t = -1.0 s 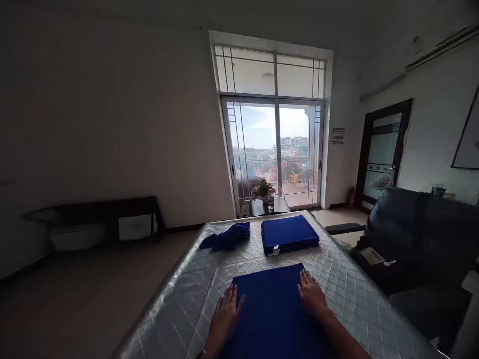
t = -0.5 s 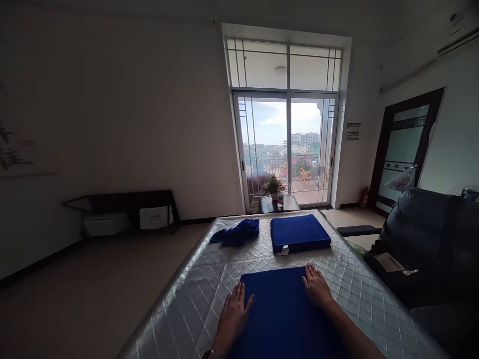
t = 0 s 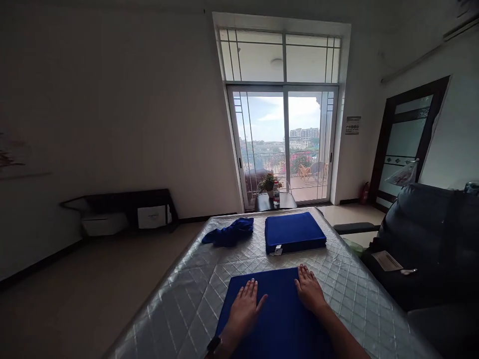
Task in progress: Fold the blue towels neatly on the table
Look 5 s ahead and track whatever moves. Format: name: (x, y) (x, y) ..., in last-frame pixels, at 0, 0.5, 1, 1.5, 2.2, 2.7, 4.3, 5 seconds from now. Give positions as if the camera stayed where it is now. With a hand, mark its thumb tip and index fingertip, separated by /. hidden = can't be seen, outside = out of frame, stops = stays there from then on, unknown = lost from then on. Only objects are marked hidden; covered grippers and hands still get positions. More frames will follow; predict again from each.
blue towel: (272, 315) (272, 315) (272, 315) (272, 315) (272, 315) (263, 318) (267, 304) (266, 298)
left hand: (264, 297)/(259, 283) (279, 284)/(274, 272) (244, 289)/(235, 278) (296, 281)/(292, 271) (243, 286)/(243, 276) (228, 280)/(232, 277) (230, 279)/(234, 281) (228, 282)/(233, 283)
right hand: (296, 281)/(299, 268) (297, 282)/(299, 269) (298, 283)/(300, 269) (299, 282)/(300, 270) (298, 282)/(300, 269) (305, 271)/(304, 265) (308, 268)/(302, 266) (304, 269)/(300, 267)

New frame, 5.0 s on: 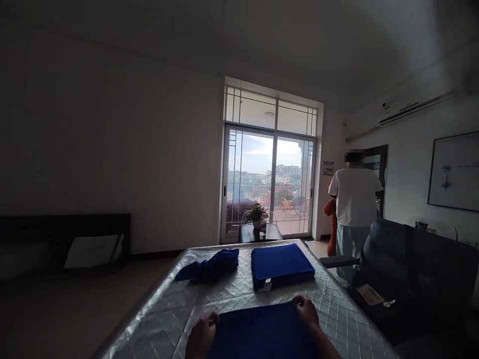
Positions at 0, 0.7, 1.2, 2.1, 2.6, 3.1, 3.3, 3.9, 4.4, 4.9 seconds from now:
blue towel: (260, 337) (258, 335) (266, 335) (257, 353) stops
left hand: (213, 323)/(219, 324) (213, 321)/(222, 321) (234, 328)/(240, 318) (217, 343)/(228, 327) (229, 337)/(226, 324) (230, 329)/(217, 318) (258, 328)/(249, 314) (228, 358)/(240, 337) (220, 357)/(215, 335) outside/(210, 343)
right hand: (297, 302)/(292, 301) (297, 305)/(289, 298) (290, 312)/(285, 300) (288, 316)/(289, 302) (287, 318)/(289, 303) (287, 323)/(289, 307) (288, 324)/(289, 308) (290, 325)/(289, 308) (293, 324)/(289, 309) (288, 343)/(291, 322)

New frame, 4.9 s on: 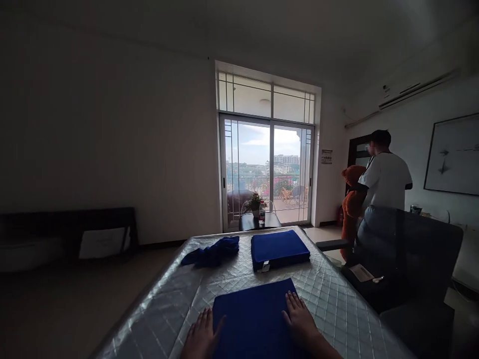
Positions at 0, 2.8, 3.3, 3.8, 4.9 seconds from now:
right hand: (282, 311)/(286, 295) (285, 311)/(287, 296) (285, 311)/(287, 297) (286, 312)/(287, 297) (285, 292)/(286, 280)

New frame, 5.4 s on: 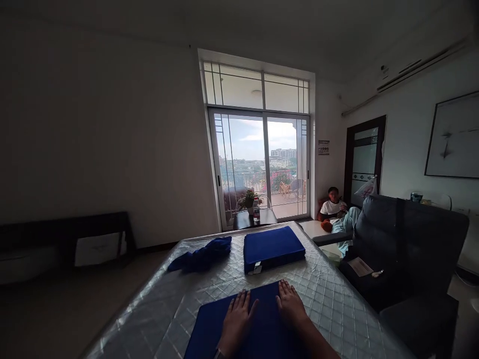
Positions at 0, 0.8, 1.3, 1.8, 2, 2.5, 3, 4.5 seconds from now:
left hand: (244, 313)/(256, 298) (200, 330)/(215, 312) (199, 332)/(215, 313) (202, 333)/(215, 314) (208, 332)/(215, 314) (201, 333)/(215, 314) (211, 325)/(216, 310) (213, 315)/(207, 304)

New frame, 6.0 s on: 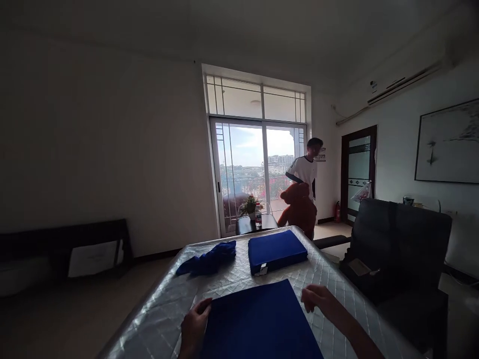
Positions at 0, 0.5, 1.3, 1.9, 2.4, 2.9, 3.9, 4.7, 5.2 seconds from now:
blue towel: (254, 324) (251, 321) (260, 331) (258, 337) stops
right hand: (301, 290)/(299, 302) (281, 283)/(279, 281) (289, 277)/(283, 275) (279, 292)/(277, 282) (278, 291)/(279, 280) (282, 297)/(281, 284) stops

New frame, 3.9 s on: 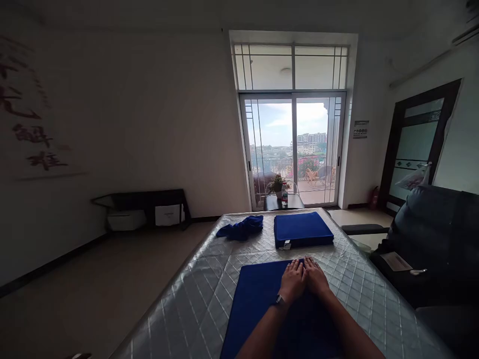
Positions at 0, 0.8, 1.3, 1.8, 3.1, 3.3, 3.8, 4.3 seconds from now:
left hand: (305, 273)/(302, 264) (251, 279)/(242, 269) (279, 269)/(270, 261) unknown
right hand: (306, 272)/(304, 260) (303, 273)/(303, 261) (304, 275)/(304, 264) (304, 274)/(305, 264) (309, 297)/(310, 282) (309, 297)/(309, 281) (313, 322)/(314, 301) (314, 325)/(316, 304)

